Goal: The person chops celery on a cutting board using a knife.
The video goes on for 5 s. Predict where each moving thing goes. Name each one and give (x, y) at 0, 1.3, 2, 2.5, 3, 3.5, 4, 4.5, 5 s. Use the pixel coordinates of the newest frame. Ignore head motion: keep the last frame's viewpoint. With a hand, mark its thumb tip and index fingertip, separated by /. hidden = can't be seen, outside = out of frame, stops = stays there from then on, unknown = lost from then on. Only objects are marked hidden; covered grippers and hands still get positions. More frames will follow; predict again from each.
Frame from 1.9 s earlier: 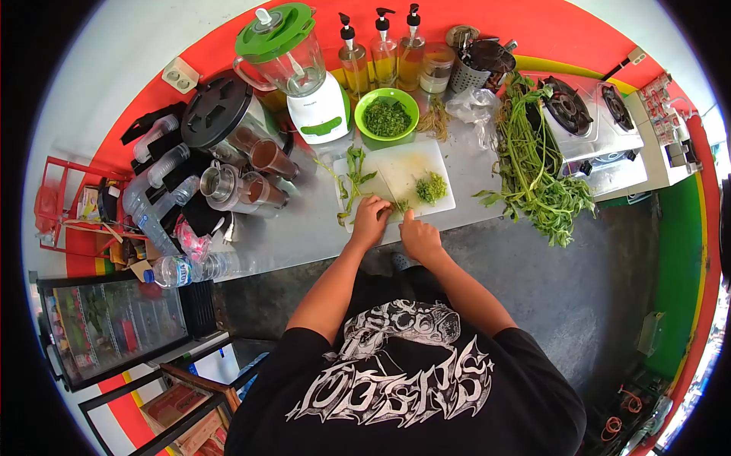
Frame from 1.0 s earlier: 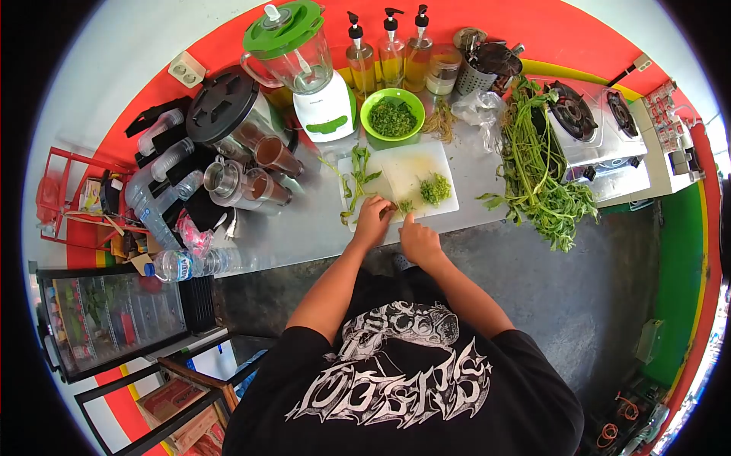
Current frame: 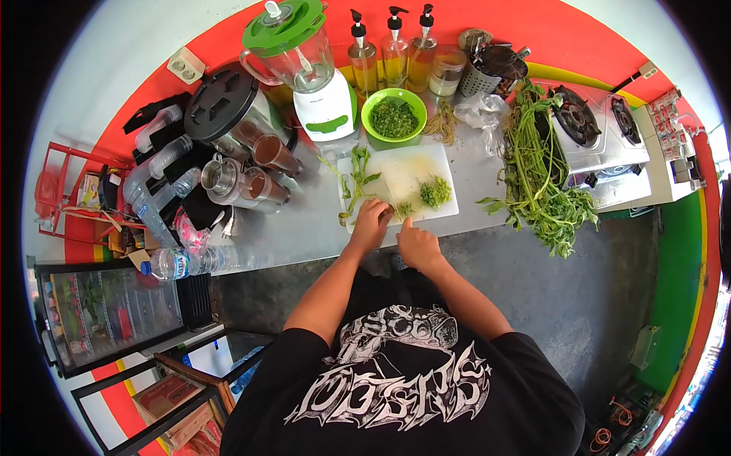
left hand: (391, 216)/(389, 212) (385, 225)/(387, 217) stops

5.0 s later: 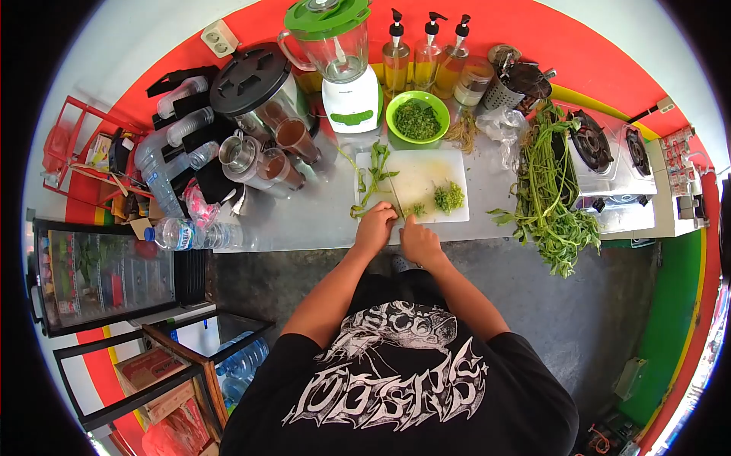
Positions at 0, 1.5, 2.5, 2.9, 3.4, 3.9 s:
kitchen knife: (400, 206) (397, 209) (395, 209) (393, 210) (393, 209) (427, 197)
right hand: (400, 234)/(413, 228) (395, 234)/(407, 229) (401, 240)/(407, 231) (395, 239)/(407, 233) (395, 235)/(407, 229) (425, 223)/(435, 221)

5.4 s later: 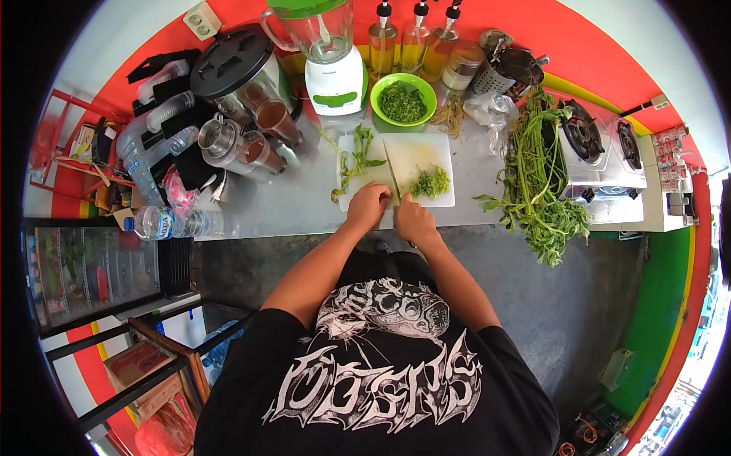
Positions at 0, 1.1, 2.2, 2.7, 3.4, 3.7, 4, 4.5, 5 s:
kitchen knife: (395, 182) (394, 187) (391, 194) (389, 191) (386, 193) stops
right hand: (395, 210)/(407, 207) (394, 216)/(407, 211) (388, 221)/(402, 216) (388, 218)/(401, 213) (384, 219)/(398, 215) stops

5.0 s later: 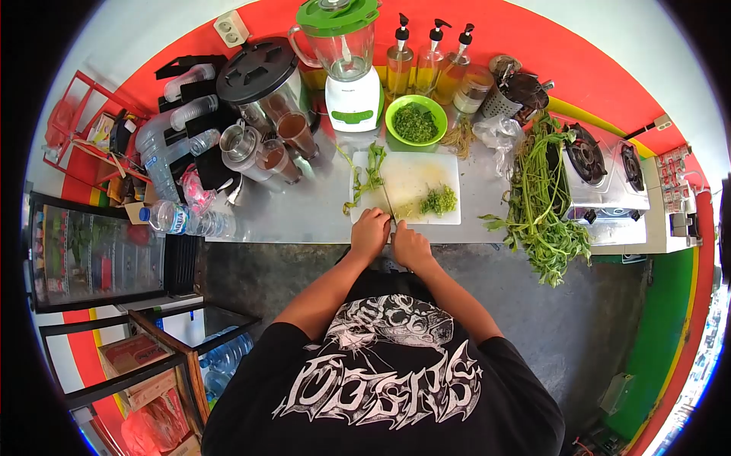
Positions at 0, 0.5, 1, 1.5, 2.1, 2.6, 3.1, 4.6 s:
kitchen knife: (392, 211) (422, 202) (400, 207) (399, 208) stops
right hand: (393, 236)/(403, 233) (419, 228)/(430, 228) (400, 237)/(411, 234) (400, 234)/(409, 231) (397, 236)/(409, 232) stops

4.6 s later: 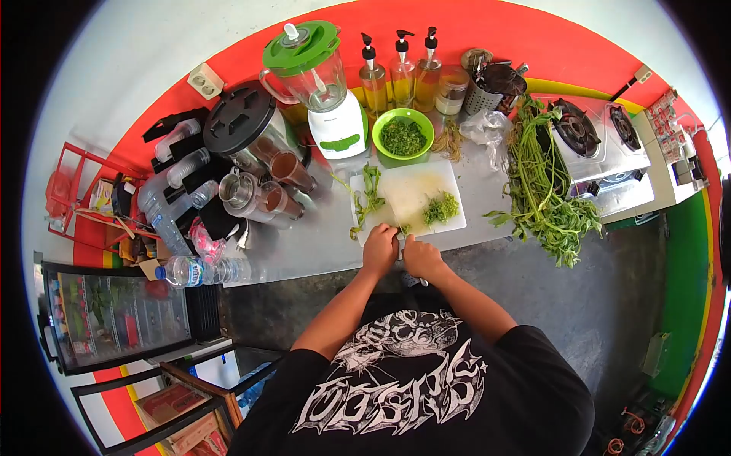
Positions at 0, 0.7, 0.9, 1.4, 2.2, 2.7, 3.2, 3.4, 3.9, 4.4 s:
kitchen knife: (400, 227) (398, 227) (398, 227) (397, 228) (396, 228) (395, 227) (396, 221) (391, 225) (417, 219) (425, 205)
left hand: (395, 237)/(397, 235) (394, 232)/(393, 228) (394, 234)/(393, 231) (393, 235)/(393, 232) (394, 234)/(392, 232) (392, 233)/(391, 232) (393, 233)/(390, 230) (390, 234)/(388, 231) (389, 236)/(386, 235) (373, 222)/(373, 219)
right hand: (404, 253)/(414, 247) (402, 254)/(413, 248) (401, 253)/(412, 248) (400, 253)/(410, 248) (399, 251)/(410, 246) (399, 254)/(408, 249) (396, 248)/(407, 244) (393, 252)/(404, 247) (417, 245)/(428, 240) (429, 233)/(439, 227)

